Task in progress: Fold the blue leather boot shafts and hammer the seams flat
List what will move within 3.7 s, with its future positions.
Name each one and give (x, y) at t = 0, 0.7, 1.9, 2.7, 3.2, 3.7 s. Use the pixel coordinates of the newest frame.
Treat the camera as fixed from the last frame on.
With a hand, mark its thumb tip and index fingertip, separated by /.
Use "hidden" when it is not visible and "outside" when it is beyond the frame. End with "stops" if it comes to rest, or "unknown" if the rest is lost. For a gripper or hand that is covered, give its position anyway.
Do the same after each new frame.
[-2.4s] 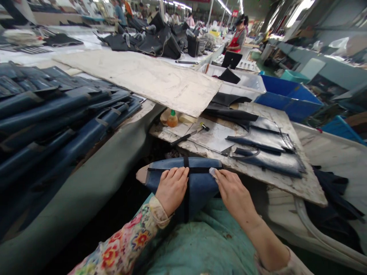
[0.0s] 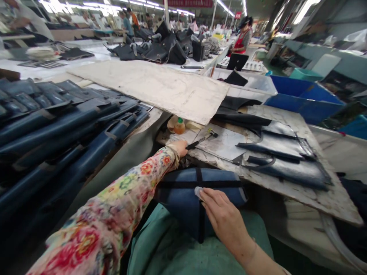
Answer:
small hammer with black handle: (198, 142) (191, 160) (185, 197) (211, 196) (172, 205) (141, 200)
small scraper with wooden handle: (200, 193) (210, 204) (210, 204) (211, 207) (212, 205) (214, 202)
left hand: (188, 151)/(187, 147) (176, 175)/(171, 179) (165, 224)/(167, 224) (192, 211)/(186, 217) (151, 235)/(152, 237) (115, 231)/(122, 225)
right hand: (206, 204)/(198, 192) (218, 214)/(209, 197) (224, 216)/(210, 199) (227, 219)/(211, 202) (224, 217)/(212, 200) (226, 214)/(214, 197)

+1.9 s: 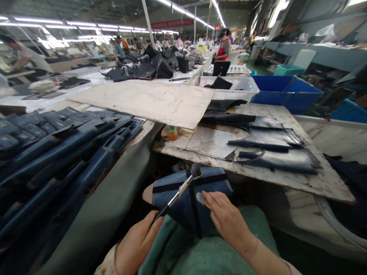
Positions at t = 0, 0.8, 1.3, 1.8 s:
small hammer with black handle: (178, 195) (202, 191) (166, 204) (139, 204)
left hand: (162, 221)/(165, 223) (185, 206)/(182, 214) (149, 232)/(151, 236) (118, 235)/(125, 230)

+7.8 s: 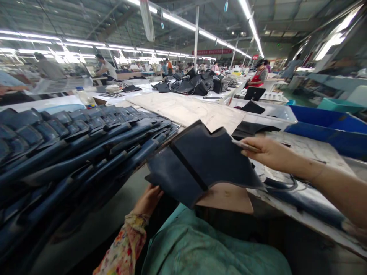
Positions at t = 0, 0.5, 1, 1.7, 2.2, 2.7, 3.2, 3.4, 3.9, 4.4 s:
small scraper with wooden handle: (244, 146) (272, 188) (247, 192) (254, 215) (253, 214) (254, 211) (258, 210) (256, 206) (267, 208) (254, 192)
blue leather boot shaft: (198, 162) (224, 197) (222, 206) (219, 209) (216, 203) (214, 201) (213, 197) (213, 197) (216, 197) (212, 196)
left hand: (159, 185)/(159, 177) (182, 200)/(181, 192) (207, 182)/(211, 171) (212, 193)/(222, 185) (231, 201)/(239, 190) (237, 197)/(241, 193) (244, 196)/(248, 197) (244, 198)/(249, 197) (256, 204)/(257, 197) (246, 202)/(248, 195)
right hand: (242, 153)/(239, 153) (272, 191)/(266, 191) (258, 193)/(244, 185) (264, 219)/(252, 206) (262, 218)/(252, 204) (266, 216)/(254, 205) (267, 214)/(259, 206) (264, 211)/(258, 206) (270, 212)/(266, 199) (261, 203)/(254, 192)

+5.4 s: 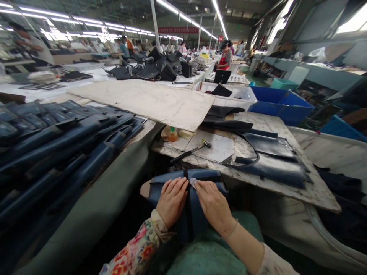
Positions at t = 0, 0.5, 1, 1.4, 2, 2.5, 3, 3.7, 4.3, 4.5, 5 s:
small hammer with black handle: (192, 151) (192, 151) (192, 151) (192, 151) (192, 151) (192, 151) (192, 151) (192, 151) (194, 150) (196, 149) (170, 173)
small scraper with wooden handle: (194, 183) (195, 186) (192, 185) (192, 184) (193, 181) (186, 181) (167, 184) (172, 184) (191, 192) (192, 191) (194, 198)
left hand: (185, 192)/(189, 182) (183, 203)/(186, 189) (183, 192)/(187, 186) (183, 195)/(188, 186) (186, 194)/(189, 186) (175, 194)/(179, 184) (159, 195)/(163, 185) (154, 192)/(156, 186) (183, 155)/(181, 153) (190, 155)/(188, 152) (161, 189)/(159, 197)
right hand: (200, 192)/(193, 183) (199, 191)/(193, 186) (196, 188)/(190, 187) (198, 189)/(190, 184) (201, 188)/(192, 181) (194, 188)/(185, 183) (171, 189)/(164, 185) (180, 190)/(171, 186) (201, 201)/(190, 193) (201, 201)/(191, 192) (204, 208)/(194, 198)

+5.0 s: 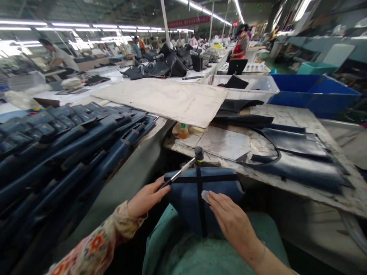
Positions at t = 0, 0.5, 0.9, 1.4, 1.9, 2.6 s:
small hammer with black handle: (181, 170) (178, 190) (178, 192) (201, 188) (215, 191) (161, 193)
left hand: (173, 185)/(170, 192) (164, 209)/(166, 213) (166, 211)/(169, 214) (186, 203)/(185, 210) (198, 204)/(194, 210) (150, 208)/(151, 211)

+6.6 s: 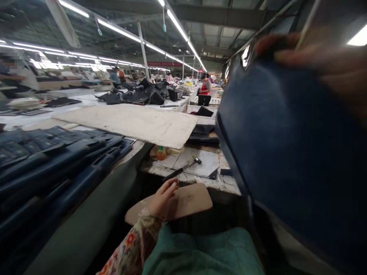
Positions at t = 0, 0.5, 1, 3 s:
small scraper with wooden handle: hidden (211, 81) (174, 135) (208, 181)
blue leather boot shaft: hidden (120, 130) (135, 175) (186, 208)
left hand: (176, 183)/(178, 179) (29, 181)/(35, 179) (77, 219)/(79, 208) (169, 237)/(169, 236)

